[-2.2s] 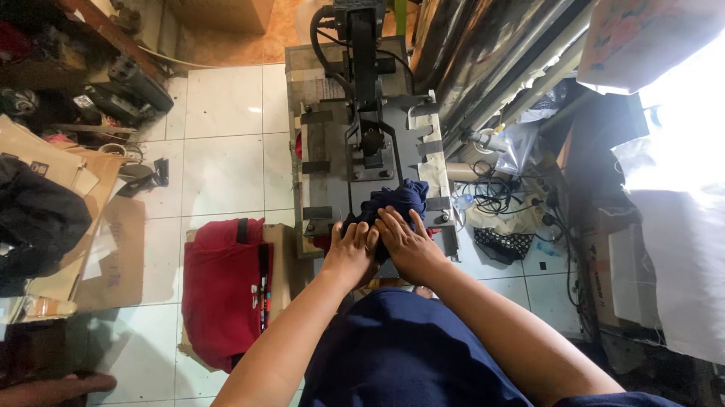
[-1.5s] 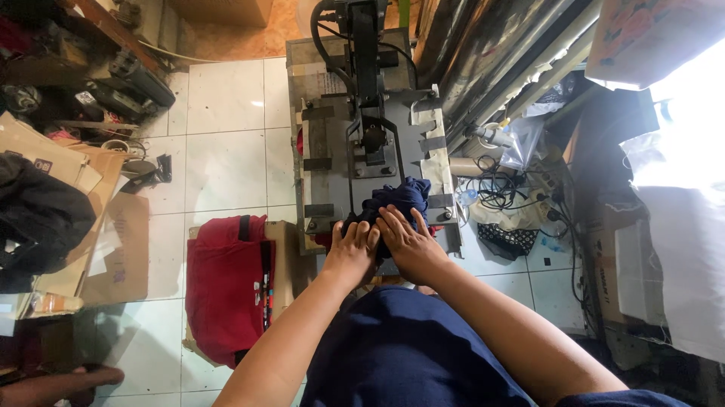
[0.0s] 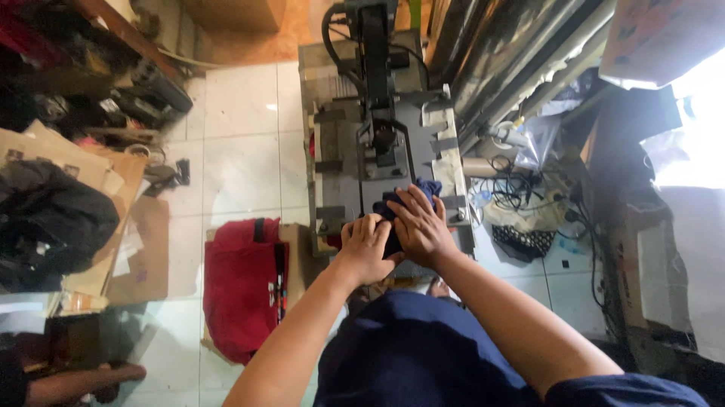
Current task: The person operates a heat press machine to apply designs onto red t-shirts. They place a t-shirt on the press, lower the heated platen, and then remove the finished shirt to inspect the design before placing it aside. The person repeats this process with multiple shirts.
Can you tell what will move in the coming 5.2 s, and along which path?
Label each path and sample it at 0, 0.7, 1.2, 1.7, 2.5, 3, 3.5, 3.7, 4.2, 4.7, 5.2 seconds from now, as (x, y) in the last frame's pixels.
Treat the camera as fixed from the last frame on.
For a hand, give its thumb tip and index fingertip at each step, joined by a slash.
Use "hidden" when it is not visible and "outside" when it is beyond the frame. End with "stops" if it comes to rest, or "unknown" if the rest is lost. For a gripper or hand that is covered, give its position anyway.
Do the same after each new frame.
press handle wrapped in navy cloth: (399, 215) (403, 214) (404, 209) (405, 212) (404, 200) (403, 89) outside outside outside (447, 140) (447, 140)
gray heat press upper platen: (387, 167) (387, 167) (387, 167) (387, 167) (390, 161) (387, 162) (385, 146) (383, 120) (384, 132) (385, 124) (387, 141)
left hand: (393, 257)/(388, 232) (392, 221)/(387, 208) (390, 219)/(388, 207) (397, 249)/(398, 219) (407, 239)/(392, 205) (413, 94)/(381, 55) outside outside outside (356, 167)/(354, 152) (347, 227)/(342, 226)
right hand: (397, 221)/(390, 205) (398, 222)/(391, 206) (400, 237)/(394, 211) (413, 258)/(397, 224) (401, 238)/(400, 206) (404, 108)/(404, 45) outside outside outside (446, 157)/(442, 138) (436, 223)/(437, 218)

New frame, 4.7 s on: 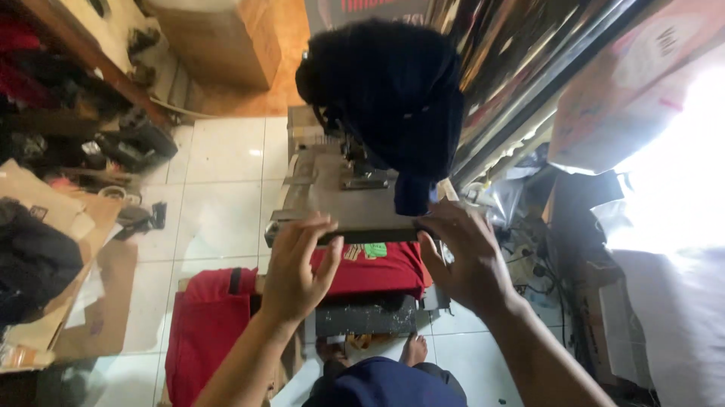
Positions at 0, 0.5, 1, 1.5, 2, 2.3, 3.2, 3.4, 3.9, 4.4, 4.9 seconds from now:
red t-shirt with bear print: (372, 269) (362, 271) (365, 261) (362, 282) (365, 279) (365, 274) (340, 386) (330, 400) outside outside outside
left hand: (337, 240)/(336, 226) (325, 285)/(320, 284) (311, 279)/(306, 281) (312, 321)/(303, 313) (311, 281)/(306, 282) (308, 282)/(305, 281) (323, 400)/(323, 361) outside/(281, 369) (306, 393)/outside outside/(389, 396) outside
right hand: (418, 235)/(415, 219) (411, 282)/(412, 276) (422, 268)/(424, 276) (428, 304)/(434, 309) (419, 274)/(424, 276) (423, 277)/(425, 275) (364, 385)/(360, 372) (375, 375)/(370, 373) (417, 399)/(410, 390) outside outside

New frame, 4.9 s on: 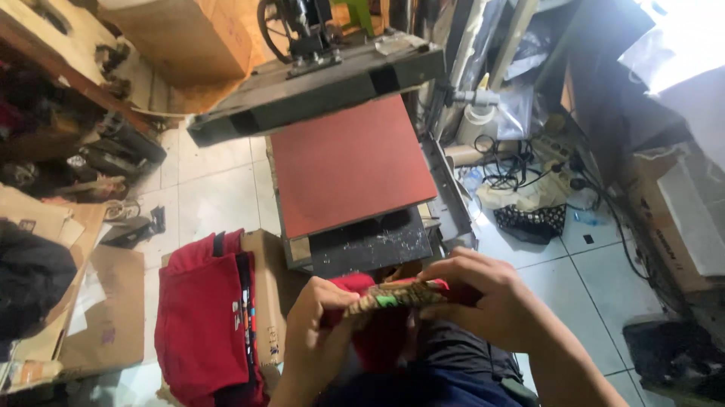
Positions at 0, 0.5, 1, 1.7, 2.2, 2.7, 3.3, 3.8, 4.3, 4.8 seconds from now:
red t-shirt with bear print: (385, 311) (392, 292) (397, 313) (397, 316) (381, 308) (373, 313) (372, 269) (360, 299) (388, 289) (383, 300)
left hand: (361, 306)/(355, 306) (373, 320)/(361, 294) (354, 293)/(360, 310) (358, 312)/(363, 309) (342, 293)/(342, 316) (367, 324)/(363, 308) (342, 302)/(336, 278) (351, 304)/(340, 295) (373, 302)/(363, 270) (356, 289)/(360, 291)
right hand: (423, 313)/(422, 279) (420, 282)/(414, 275) (414, 287)/(419, 293) (411, 275)/(410, 287) (399, 285)/(411, 298) (389, 294)/(392, 297) (380, 348)/(380, 320) (369, 306)/(373, 304) (389, 282)/(385, 279) (387, 285)/(381, 277)

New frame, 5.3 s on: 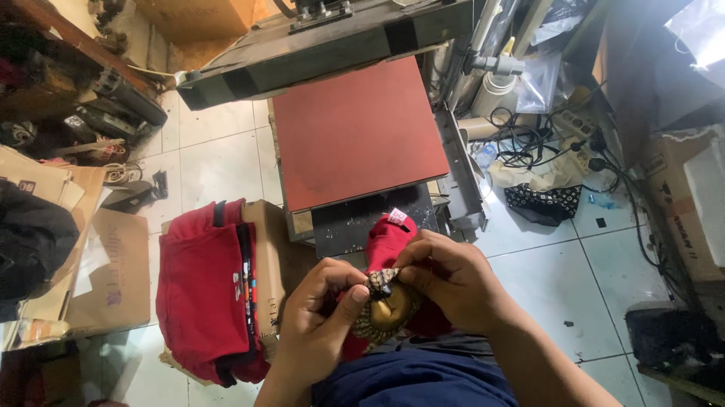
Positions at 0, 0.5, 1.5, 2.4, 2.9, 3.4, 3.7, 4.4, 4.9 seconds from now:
red t-shirt with bear print: (387, 288) (382, 290) (392, 288) (379, 298) (373, 318) (390, 310) (417, 326) (364, 257) (357, 236)
left hand: (363, 289)/(365, 290) (354, 296)/(356, 291) (375, 296)/(376, 282) (358, 333)/(363, 311) (350, 252)/(363, 236) (362, 265)/(349, 222) (370, 285)/(372, 274) (256, 237)/(255, 230) (212, 232)/(219, 226)
right hand: (402, 269)/(400, 270) (393, 278)/(393, 276) (392, 260)/(391, 262) (404, 268)/(393, 265) (394, 347)/(396, 324) (415, 281)/(410, 269) (404, 295)/(419, 279) (456, 221)/(464, 200) (497, 180)/(496, 167)

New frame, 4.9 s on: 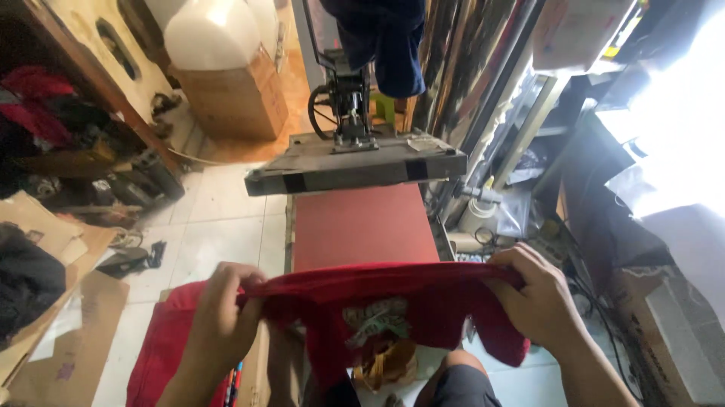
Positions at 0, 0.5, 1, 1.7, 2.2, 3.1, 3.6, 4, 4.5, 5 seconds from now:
red t-shirt with bear print: (376, 311) (376, 334) (370, 276) (362, 266) (366, 276) (366, 276) (369, 311) (367, 305) (373, 287) (370, 252)
sliding lower platen with red pad: (362, 226) (362, 226) (362, 226) (362, 226) (364, 247) (364, 258) stops
left hand: (257, 291)/(262, 287) (258, 333)/(262, 346) (275, 296)/(280, 294) (311, 239)/(287, 218) (303, 280)/(297, 290) (298, 329)/(299, 337) (326, 332)/(312, 333) (326, 327)/(297, 348) (295, 282)/(299, 260) (327, 249)/(298, 247)
right hand: (490, 278)/(489, 268) (498, 353)/(515, 362) (460, 286)/(460, 286) (419, 231)/(430, 214) (433, 269)/(437, 274) (443, 319)/(442, 326) (418, 334)/(431, 328) (417, 328)/(416, 330) (445, 270)/(443, 243) (422, 245)/(430, 232)

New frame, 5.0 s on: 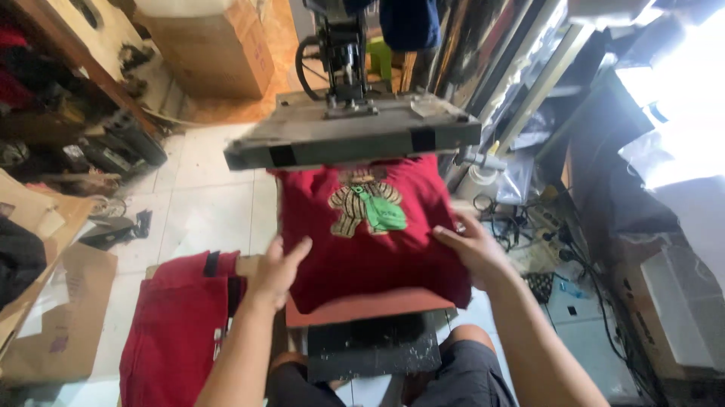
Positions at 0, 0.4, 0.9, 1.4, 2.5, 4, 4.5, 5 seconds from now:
red t-shirt with bear print: (369, 232) (367, 248) (367, 247) (385, 247) (367, 243) (363, 256) (365, 244) (379, 287)
left hand: (323, 234)/(291, 229) (323, 300)/(307, 301) (318, 284)/(309, 290) (377, 272)/(374, 273) (247, 234)/(241, 259) (305, 311)/(299, 313) (296, 278)/(294, 283) (266, 297)/(267, 301)
right hand: (428, 228)/(436, 213) (433, 284)/(441, 284) (435, 279)/(438, 269) (463, 282)/(465, 284) (468, 202)/(476, 185) (431, 296)/(440, 301) (439, 274)/(442, 279) (481, 266)/(480, 253)

